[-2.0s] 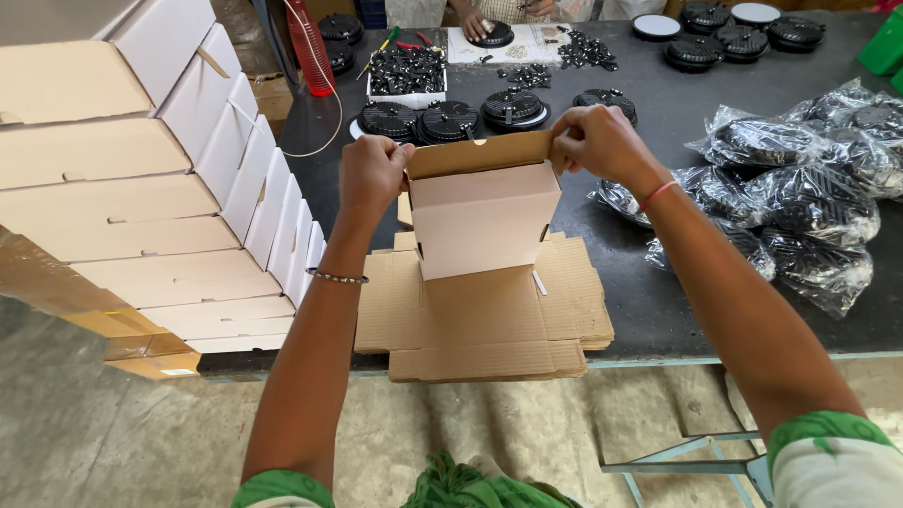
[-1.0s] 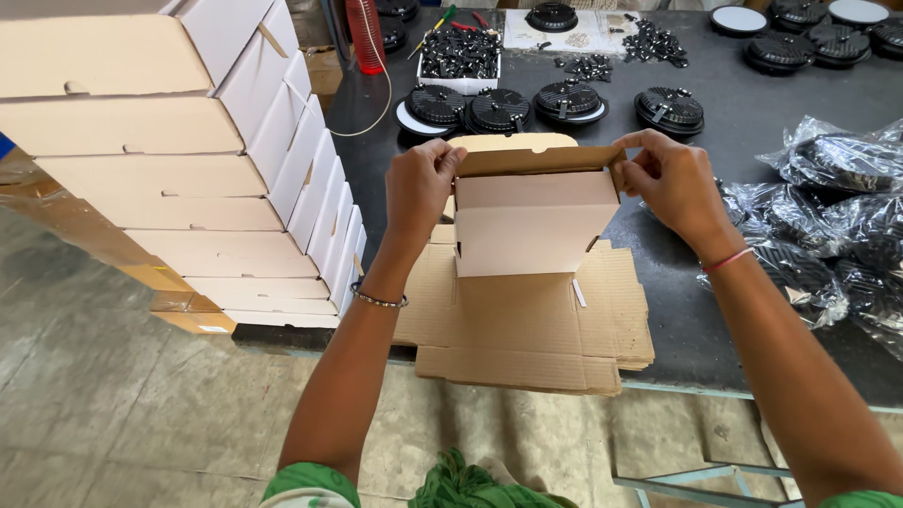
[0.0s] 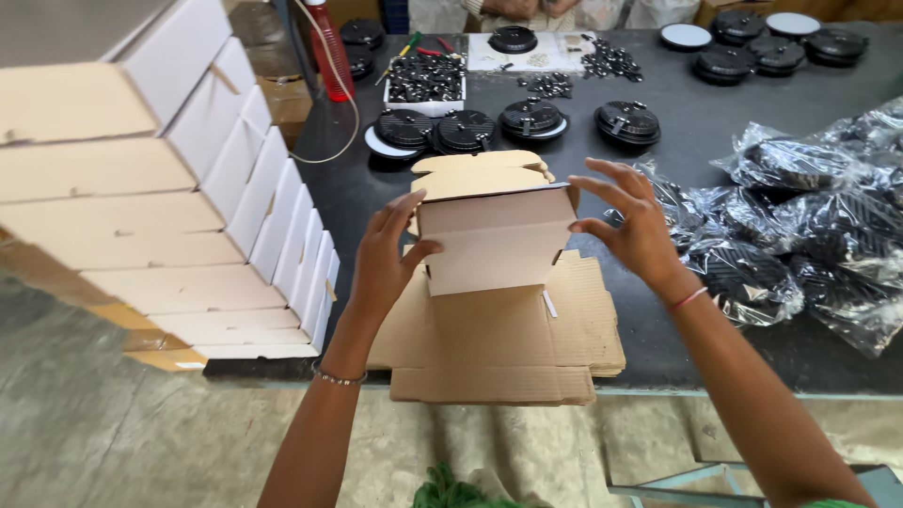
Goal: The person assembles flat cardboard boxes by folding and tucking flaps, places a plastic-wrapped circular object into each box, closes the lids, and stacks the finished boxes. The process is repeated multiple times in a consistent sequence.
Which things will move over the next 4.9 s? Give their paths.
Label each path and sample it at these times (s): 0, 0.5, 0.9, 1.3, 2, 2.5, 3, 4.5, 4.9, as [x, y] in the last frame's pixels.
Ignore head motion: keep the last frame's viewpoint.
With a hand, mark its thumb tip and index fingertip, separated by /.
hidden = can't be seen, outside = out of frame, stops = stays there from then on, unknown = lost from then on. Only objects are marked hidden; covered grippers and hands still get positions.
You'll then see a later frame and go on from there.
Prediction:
white cardboard box: [495, 237] [493, 237] [497, 237] [502, 237] outside outside hidden hidden hidden
foldable cardboard box, brown inside and white outside: [491, 327] [491, 327] [491, 327] [491, 327] [491, 327] [491, 327] [491, 327] [484, 308] [542, 323]
left hand: [442, 245]/[422, 195] [442, 229]/[424, 214] [435, 235]/[423, 220] [466, 237]/[428, 205] outside outside [61, 215]/outside [369, 352]/[352, 341] [439, 353]/[429, 321]
right hand: [575, 231]/[577, 181] [568, 221]/[567, 197] [573, 224]/[570, 200] [609, 201]/[594, 202] outside outside unknown

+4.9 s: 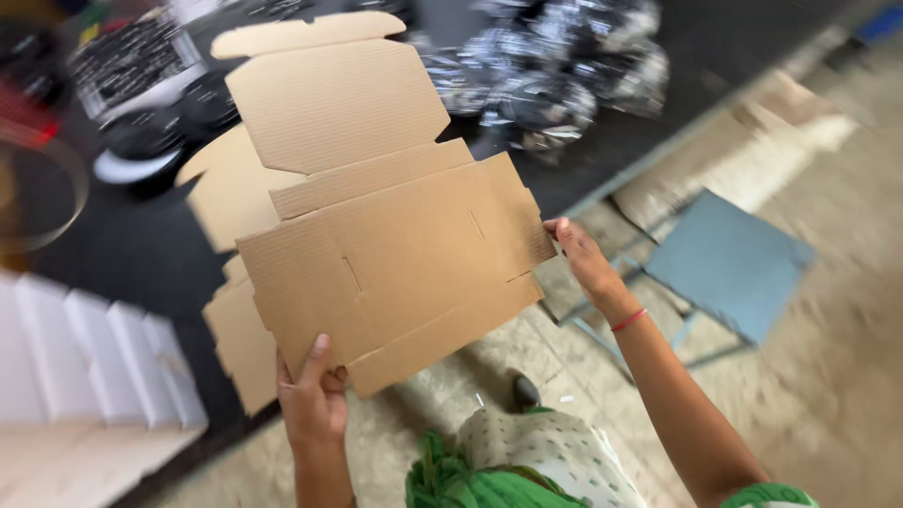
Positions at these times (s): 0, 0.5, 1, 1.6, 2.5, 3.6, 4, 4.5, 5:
foldable cardboard box, brown inside and white outside: [395, 254] [744, 356] outside outside [335, 257] [340, 248] [343, 252] [341, 268] [347, 268]
left hand: [326, 341]/[299, 319] [671, 369]/[664, 320] outside outside/[864, 454] [312, 308]/[292, 295] [276, 245]/[248, 230] [281, 215]/[282, 227] [218, 356]/[238, 345] [349, 370]/[326, 334]
right hand: [562, 222]/[540, 227] outside outside outside [430, 236]/[430, 199] [349, 191]/[346, 172] [326, 188]/[335, 184] [465, 185]/[442, 204] [414, 357]/[401, 331]

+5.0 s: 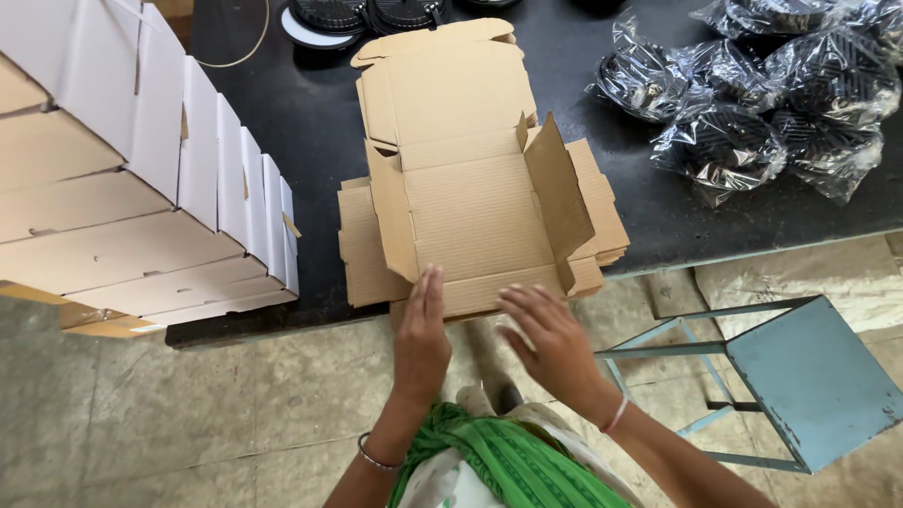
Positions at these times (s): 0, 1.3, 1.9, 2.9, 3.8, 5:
foldable cardboard box, brown inside and white outside: [476, 214] [482, 197] [487, 200] [476, 197] [485, 189] [460, 213]
left hand: [436, 309]/[435, 267] [394, 145]/[392, 154] [432, 198]/[394, 197] [413, 221]/[388, 181] [578, 223]/[549, 126] [531, 171]/[536, 173]
right hand: [506, 327]/[506, 297] [495, 288]/[461, 270] [479, 286]/[479, 264] [609, 150]/[592, 146] [562, 165]/[538, 175] [531, 218]/[532, 205]

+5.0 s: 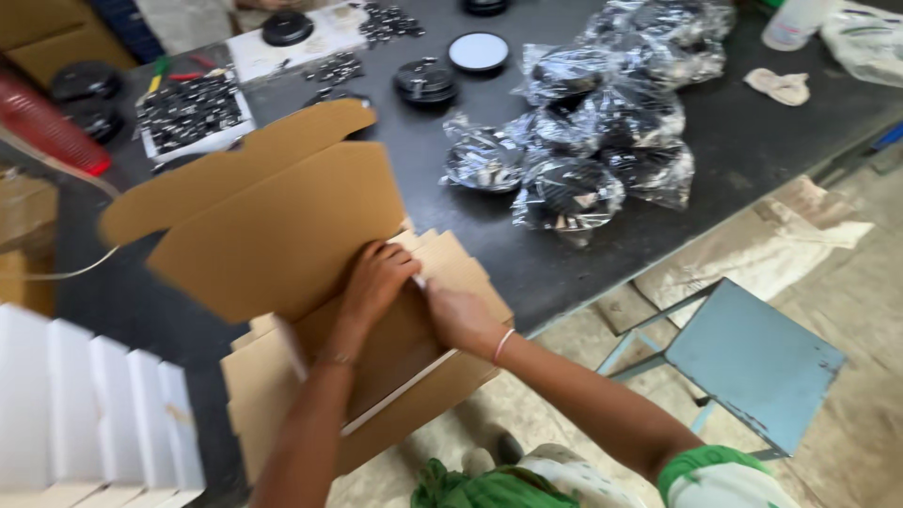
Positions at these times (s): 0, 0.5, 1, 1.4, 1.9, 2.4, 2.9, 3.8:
foldable cardboard box, brown inside and white outside: [360, 332] [357, 324] [357, 317] [357, 317] [357, 317] [357, 317] [361, 305] [370, 316]
plastic-wrapped black disc: [484, 155] [484, 155] [474, 168] [477, 168] [490, 174] [365, 334] [371, 334] hidden
left hand: [414, 270]/[420, 269] [401, 280]/[414, 265] [299, 369]/[290, 341] [303, 376]/[273, 358] [287, 392]/[267, 374] [240, 293]/[178, 287] [263, 265]/[220, 258] [326, 391]/[280, 359]
right hand: [437, 306]/[435, 294] [464, 211]/[481, 160] [480, 196]/[476, 177] [480, 208]/[478, 172] [500, 179]/[498, 156] [418, 339]/[389, 302] [385, 203]/[380, 170] [469, 294]/[441, 254]

